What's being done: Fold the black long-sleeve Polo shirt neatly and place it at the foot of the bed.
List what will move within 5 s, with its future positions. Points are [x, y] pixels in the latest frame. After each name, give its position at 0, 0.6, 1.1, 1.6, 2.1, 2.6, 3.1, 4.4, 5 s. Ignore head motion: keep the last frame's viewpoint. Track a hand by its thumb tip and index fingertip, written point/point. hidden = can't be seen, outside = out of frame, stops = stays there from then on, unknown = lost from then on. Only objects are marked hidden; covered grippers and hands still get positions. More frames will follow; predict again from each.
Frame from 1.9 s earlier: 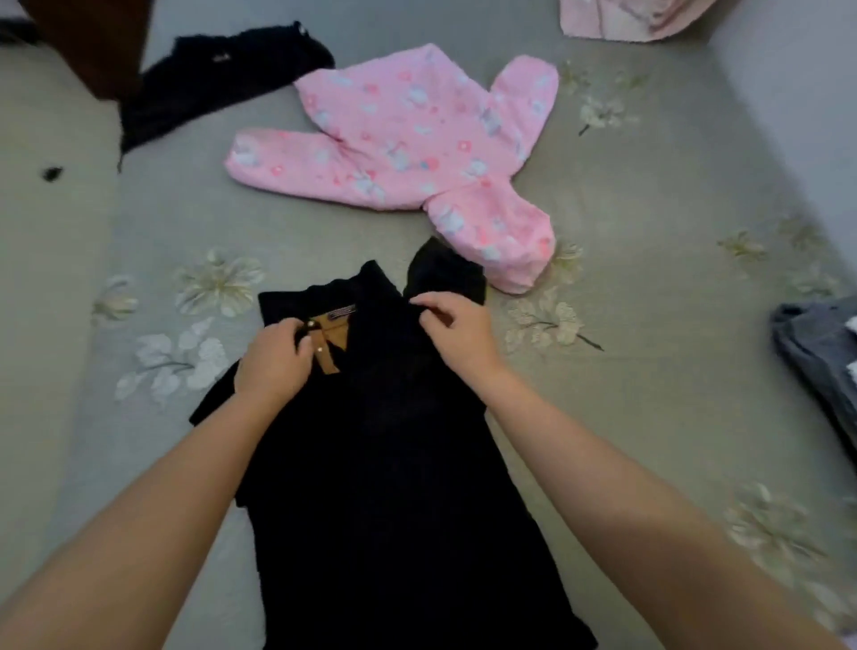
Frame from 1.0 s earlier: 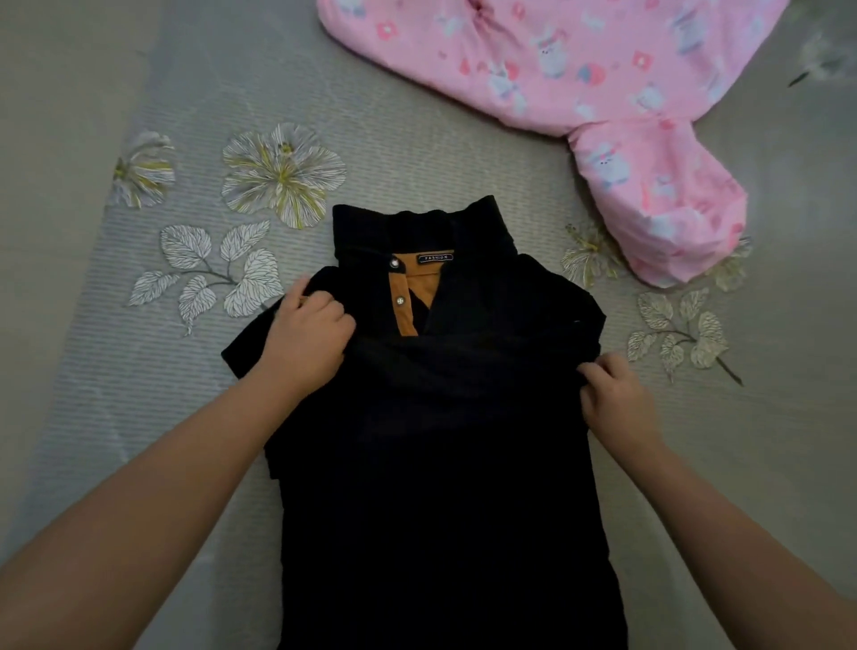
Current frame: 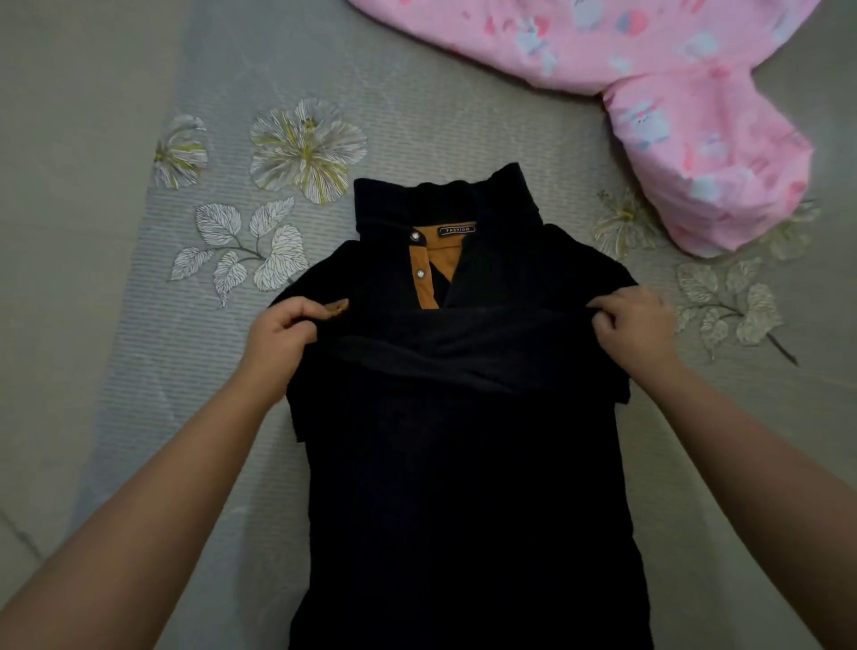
black long-sleeve polo shirt: [462, 429] [461, 425] [462, 419] [469, 425] [473, 434] [473, 434] [465, 439] [454, 411] [460, 431]
left hand: [316, 330]/[330, 321] [283, 380]/[270, 361] [273, 356]/[283, 361] [384, 379]/[369, 343] [409, 468]/[398, 415] outside outside/[382, 622] [288, 329]/[286, 306] [533, 376]/[552, 344]
right hand: [602, 310]/[595, 303] [597, 313]/[596, 296] [609, 292]/[609, 295] [540, 347]/[549, 316] [578, 491]/[590, 452] outside/[572, 643] outside/[594, 638] [615, 327]/[628, 287] [596, 504]/[622, 510]

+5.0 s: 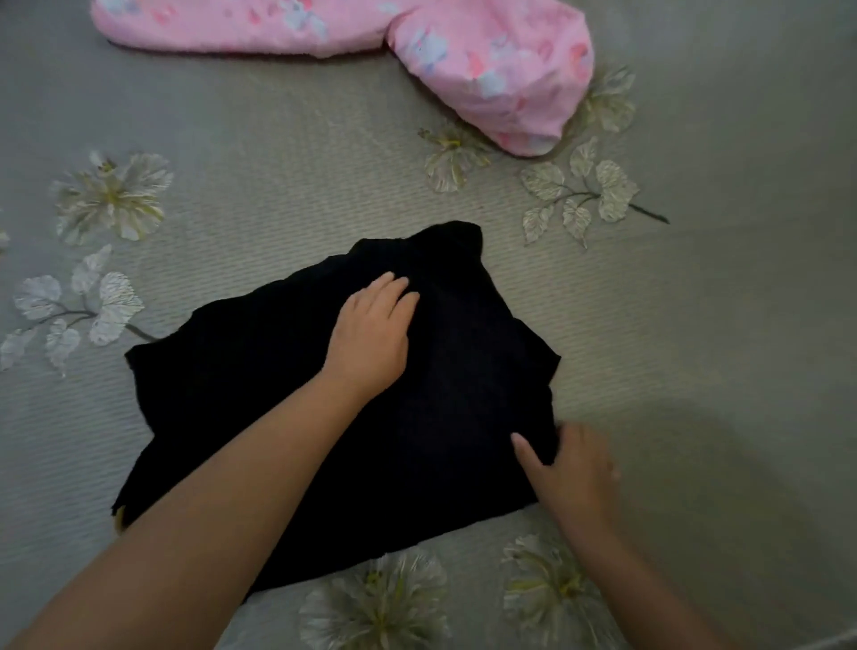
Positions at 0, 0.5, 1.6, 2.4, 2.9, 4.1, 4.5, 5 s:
black long-sleeve polo shirt: [368, 415] [397, 429] [196, 454] [234, 432] [468, 515] hidden outside outside
left hand: [394, 325]/[406, 287] [477, 333]/[502, 321] [92, 481]/[128, 419] [228, 482]/[255, 432] [395, 392]/[448, 305] unknown
right hand: [514, 432]/[550, 430] [532, 446]/[550, 438] outside/[183, 575] [319, 592]/[307, 519] outside/[634, 513] unknown

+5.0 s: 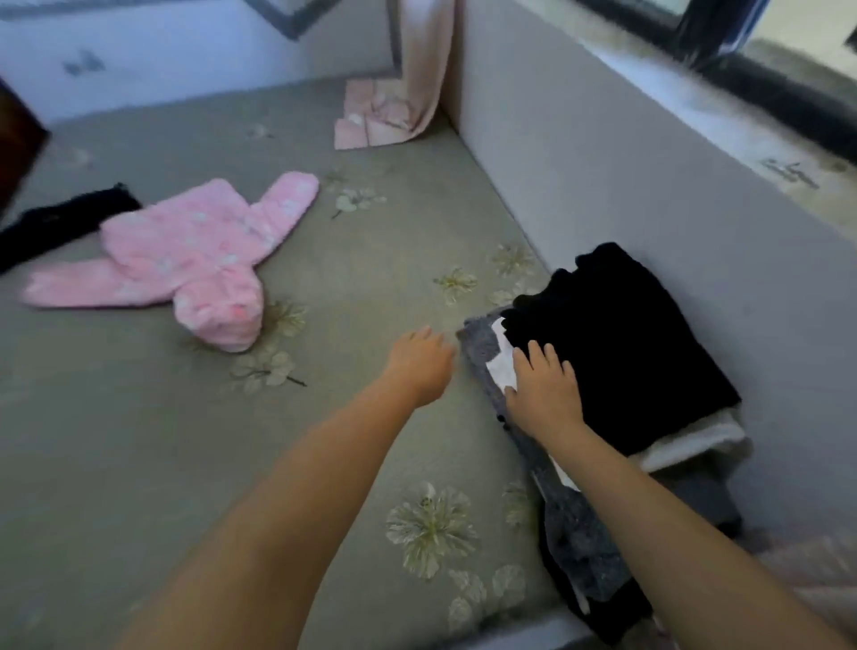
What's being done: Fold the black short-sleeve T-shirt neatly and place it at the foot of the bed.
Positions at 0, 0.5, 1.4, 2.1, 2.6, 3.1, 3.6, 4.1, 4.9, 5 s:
left hand: [451, 357]/[452, 335] outside unknown
right hand: [503, 379]/[515, 337] outside unknown

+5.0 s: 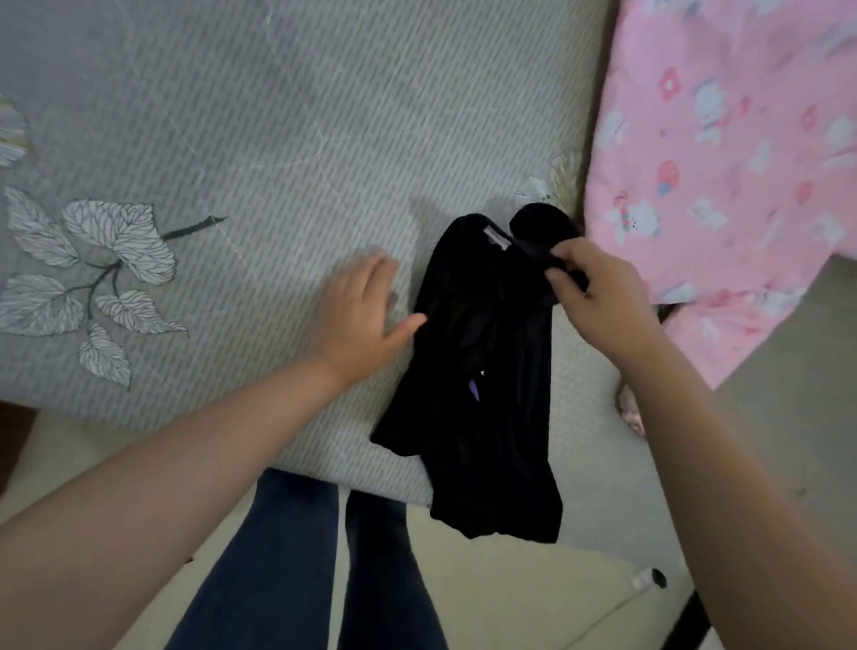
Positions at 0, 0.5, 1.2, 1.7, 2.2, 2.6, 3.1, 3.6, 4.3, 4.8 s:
black short-sleeve printed T-shirt: [485, 382] [520, 421] outside hidden hidden hidden [428, 541] [378, 270] [370, 232] [371, 259]
left hand: [422, 315]/[390, 274] [541, 351]/[563, 335] unknown
right hand: [550, 271]/[545, 254] [689, 392]/[672, 378] outside unknown

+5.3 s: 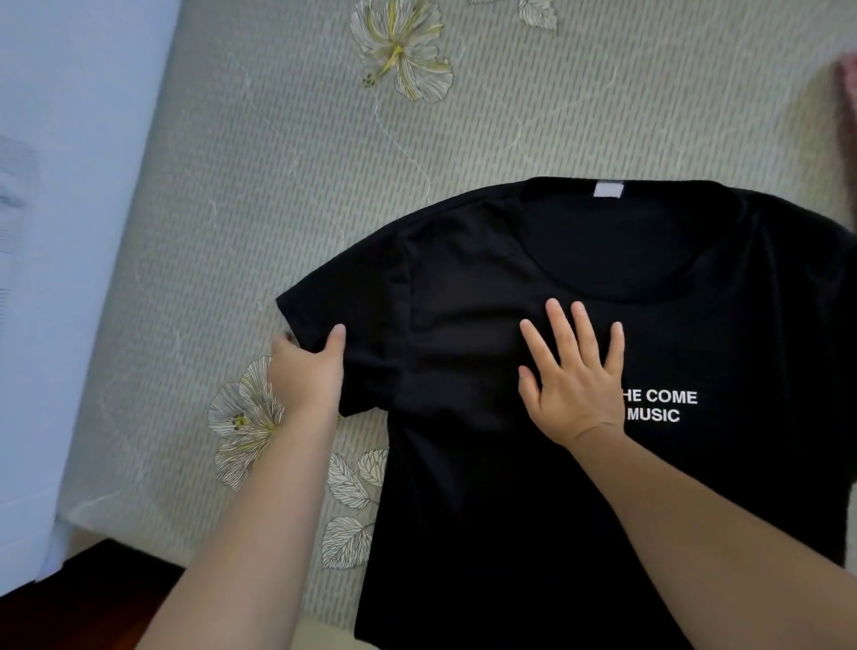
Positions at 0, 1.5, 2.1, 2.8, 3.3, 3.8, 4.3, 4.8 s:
black short-sleeve printed T-shirt: [616, 462] [637, 481] [581, 480] [588, 513] outside [629, 413] [568, 325] [624, 332]
left hand: [332, 328]/[298, 336] [617, 405]/[583, 350] [495, 537]/[455, 486] outside outside [325, 294]/[360, 314] [524, 360]/[507, 307] [532, 456]/[501, 390]
right hand: [524, 367]/[531, 332] outside [726, 596]/[752, 527] outside outside outside [779, 410]/[816, 423] [816, 464]/[832, 481]

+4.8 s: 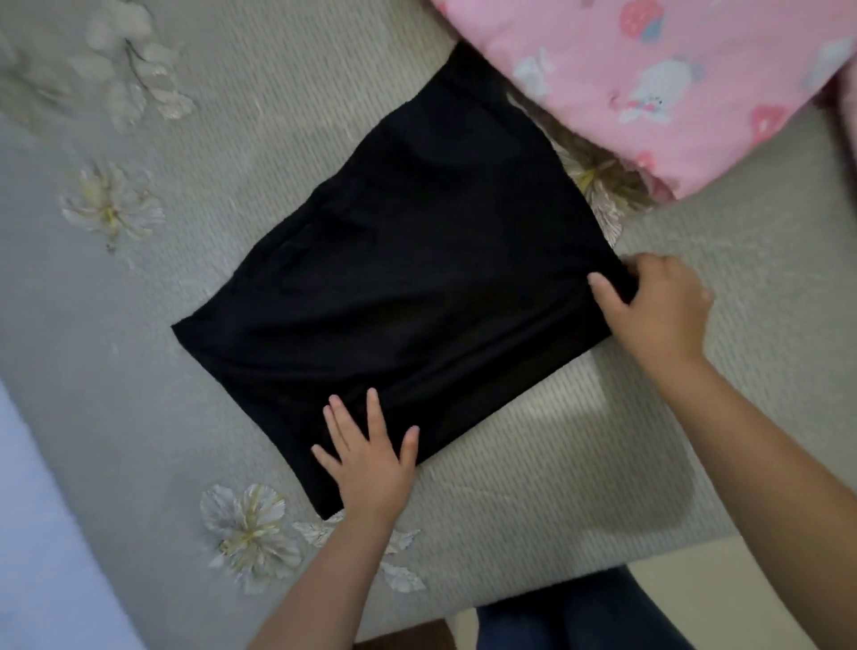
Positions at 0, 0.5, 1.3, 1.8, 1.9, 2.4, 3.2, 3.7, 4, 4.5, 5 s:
black short-sleeve printed T-shirt: [415, 281] [446, 316] [350, 366] [339, 348] [334, 349] [454, 374] hidden hidden hidden hidden hidden
left hand: [414, 422]/[368, 389] [492, 201]/[560, 143] [231, 328]/[246, 316] [235, 389]/[257, 347] [247, 390]/[271, 363] [382, 394]/[412, 352] unknown
right hand: [596, 275]/[628, 273] [584, 301]/[596, 296] [374, 506]/[361, 510] [301, 478]/[324, 438] [322, 471]/[335, 433] [544, 495]/[544, 429] unknown

